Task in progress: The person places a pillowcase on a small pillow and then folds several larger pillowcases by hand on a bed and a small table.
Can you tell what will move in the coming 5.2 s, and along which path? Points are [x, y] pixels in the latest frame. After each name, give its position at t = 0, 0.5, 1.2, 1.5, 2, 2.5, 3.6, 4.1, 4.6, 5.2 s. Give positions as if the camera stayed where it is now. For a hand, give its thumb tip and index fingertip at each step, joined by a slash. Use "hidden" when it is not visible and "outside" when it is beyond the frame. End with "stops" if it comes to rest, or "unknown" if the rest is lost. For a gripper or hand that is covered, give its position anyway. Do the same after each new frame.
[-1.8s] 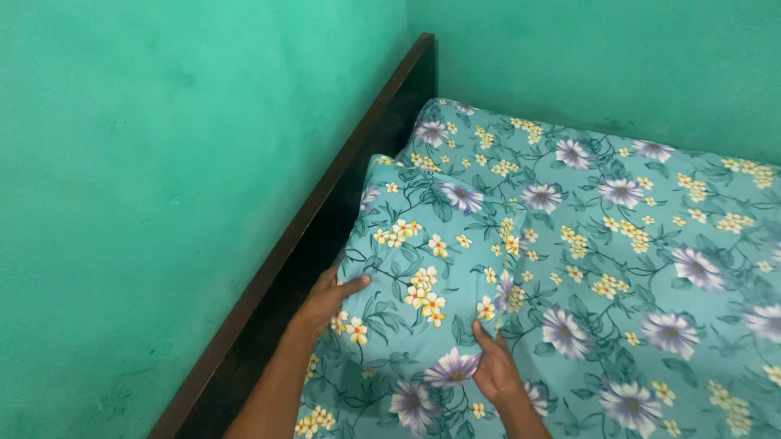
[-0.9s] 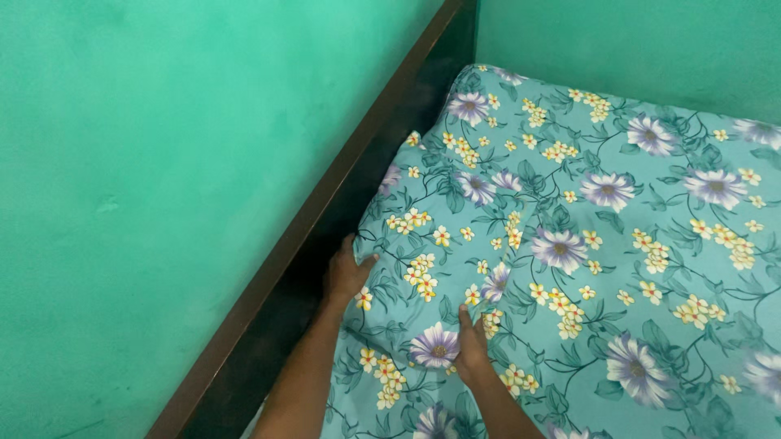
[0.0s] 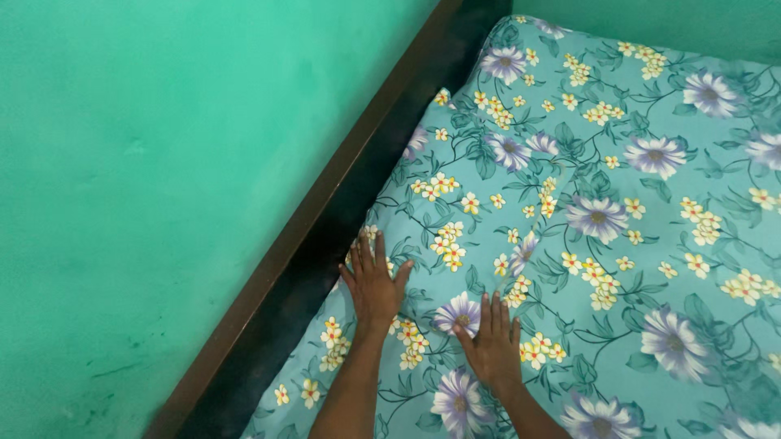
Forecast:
left hand: [411, 263]/[377, 233] [433, 348]/[407, 303] outside outside unknown
right hand: [457, 328]/[489, 295] [496, 409]/[508, 370] outside outside unknown

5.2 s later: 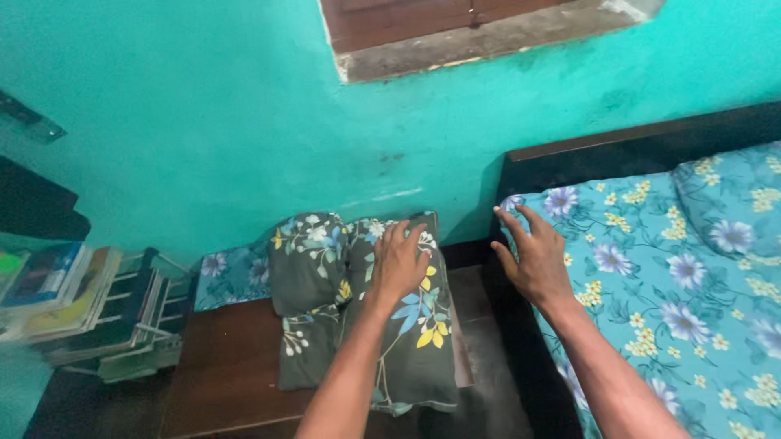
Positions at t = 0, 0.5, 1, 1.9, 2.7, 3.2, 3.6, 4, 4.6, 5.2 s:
grey leaf-print pillowcase: [405, 317] [405, 317] [405, 317] [403, 261] [402, 258] [399, 257] [398, 237] [410, 239] [565, 280] outside
left hand: [426, 252]/[420, 224] [371, 285]/[363, 249] [366, 282]/[358, 254] [392, 257]/[362, 248] [391, 248]/[357, 240] [386, 238]/[363, 231] [387, 220]/[362, 209] [401, 216]/[373, 199] [558, 247]/[523, 211] outside
right hand: [496, 246]/[499, 209] [407, 249]/[404, 212] [388, 260]/[385, 226] [400, 270]/[439, 246] [397, 260]/[433, 237] [400, 243]/[425, 221] [405, 227]/[434, 203] [427, 217]/[459, 200] [602, 264]/[661, 258] outside

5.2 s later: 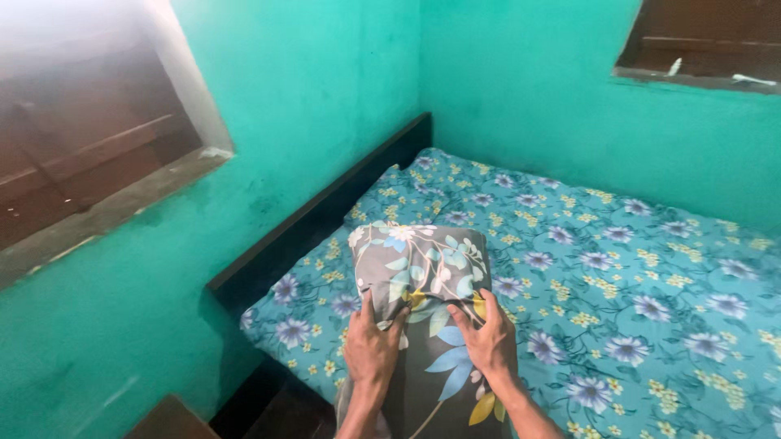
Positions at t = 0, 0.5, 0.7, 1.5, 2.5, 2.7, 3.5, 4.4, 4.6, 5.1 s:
grey leaf-print pillowcase: [427, 335] [529, 317] [559, 315] [574, 299] [467, 348] [454, 359] [438, 342] [448, 324] [443, 331] [423, 345]
olive green floral pillow: hidden hidden hidden hidden hidden hidden [367, 418] [397, 389] [396, 409] [338, 412]
left hand: [407, 314]/[368, 292] [514, 296]/[472, 272] [544, 295]/[500, 270] [559, 283]/[530, 260] [393, 393]/[389, 363] [363, 416]/[366, 399] [378, 367]/[375, 365] [397, 385]/[391, 362] [390, 390]/[382, 383] outside/[392, 431]
right hand: [453, 309]/[483, 291] [562, 300]/[594, 286] [593, 301]/[625, 290] [602, 302]/[634, 302] outside outside [432, 417]/[440, 428] outside outside outside

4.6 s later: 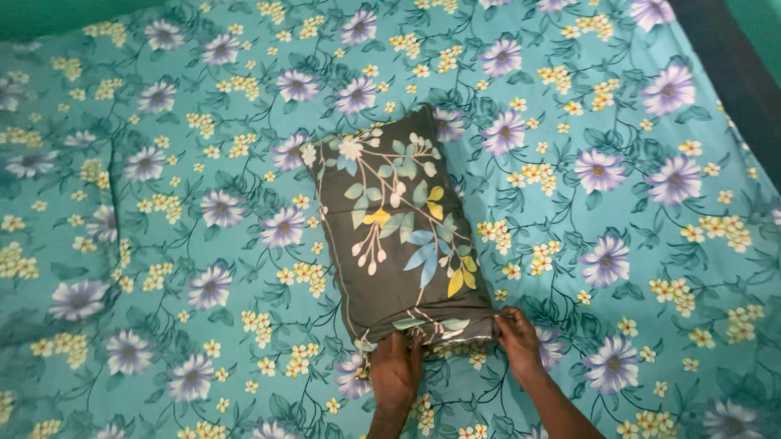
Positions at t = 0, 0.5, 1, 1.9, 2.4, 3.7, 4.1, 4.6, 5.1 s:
grey leaf-print pillowcase: [397, 232] [398, 268] [390, 272] [413, 320] [441, 316] [422, 341] [418, 334] [409, 329] [396, 321]
olive green floral pillow: [439, 350] [398, 411] [403, 413] outside outside outside outside outside outside
left hand: [418, 342]/[405, 343] [474, 406]/[455, 370] [475, 407]/[463, 380] outside [406, 438]/[399, 433] outside outside outside outside
right hand: [500, 320]/[500, 318] [493, 349]/[480, 337] [485, 356]/[472, 343] [461, 386]/[472, 371] outside outside outside/[384, 432] [379, 397]/[367, 398] outside/[442, 399]

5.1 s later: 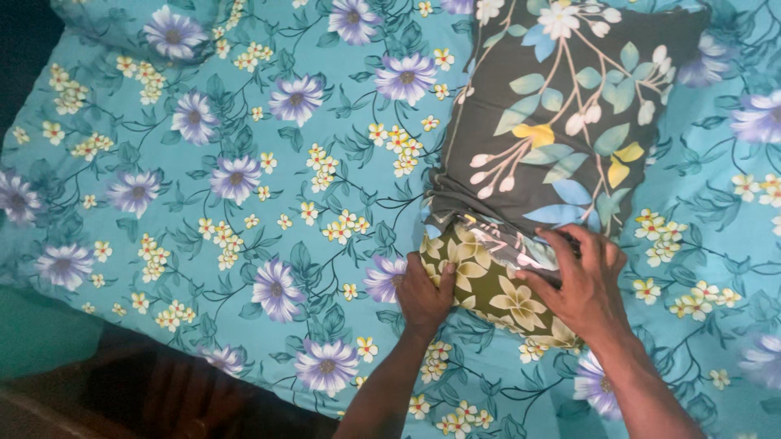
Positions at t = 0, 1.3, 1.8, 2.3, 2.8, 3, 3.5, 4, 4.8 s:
grey leaf-print pillowcase: [555, 128] [535, 126] [539, 115] [534, 119] [531, 121] [521, 128] [545, 145] [552, 142] [571, 119]
olive green floral pillow: [494, 283] [497, 284] [499, 276] [493, 280] [494, 286] [496, 298] [492, 311] [497, 303] [501, 276]
left hand: [451, 264]/[426, 262] [433, 268]/[411, 266] [586, 379]/[599, 328] [587, 342]/[577, 321] [584, 387]/[591, 350] [558, 326]/[549, 296] [506, 252]/[487, 223] [508, 220]/[494, 186] [443, 178]/[435, 173]
right hand: [522, 277]/[540, 236] [588, 263]/[593, 251] [596, 250]/[598, 240] [593, 247]/[601, 234] [582, 230]/[595, 224] [578, 241]/[603, 233] [531, 277]/[582, 273] [532, 280]/[589, 276] [538, 254]/[595, 254]

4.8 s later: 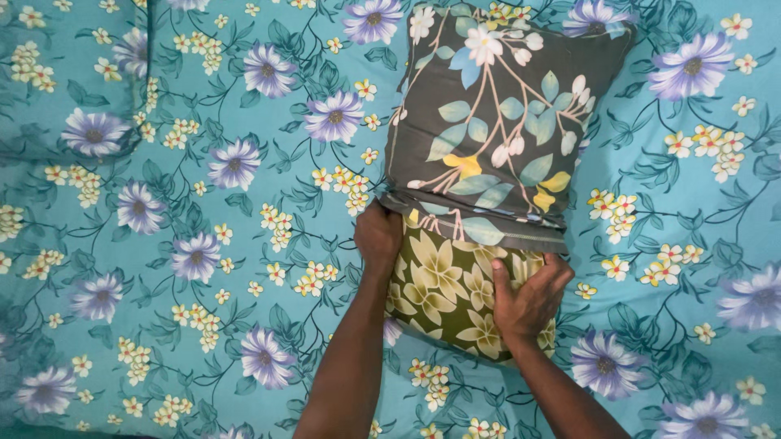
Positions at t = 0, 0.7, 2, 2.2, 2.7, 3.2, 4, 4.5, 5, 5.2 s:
grey leaf-print pillowcase: [498, 128] [521, 143] [453, 163] [450, 160] [437, 170] [434, 189] [441, 173] [432, 174] [419, 153] [407, 157]
olive green floral pillow: [464, 290] [481, 304] [438, 310] [434, 318] [437, 333] [446, 354] [444, 330] [456, 331] [431, 320] [433, 328]
left hand: [393, 208]/[388, 204] [469, 247]/[449, 194] [523, 310]/[487, 253] [530, 320]/[498, 275] [526, 347]/[506, 302] [536, 363]/[514, 321] [559, 371]/[530, 325] [571, 358]/[537, 321] [482, 349]/[463, 335] [364, 280]/[327, 262]
right hand: [493, 263]/[547, 252] [548, 256]/[583, 238] [508, 266]/[513, 230] [509, 257]/[512, 240] [507, 229]/[508, 223] [500, 247]/[499, 232] [430, 234]/[427, 222] [413, 268]/[423, 213] [403, 241]/[430, 192] [392, 253]/[428, 197]

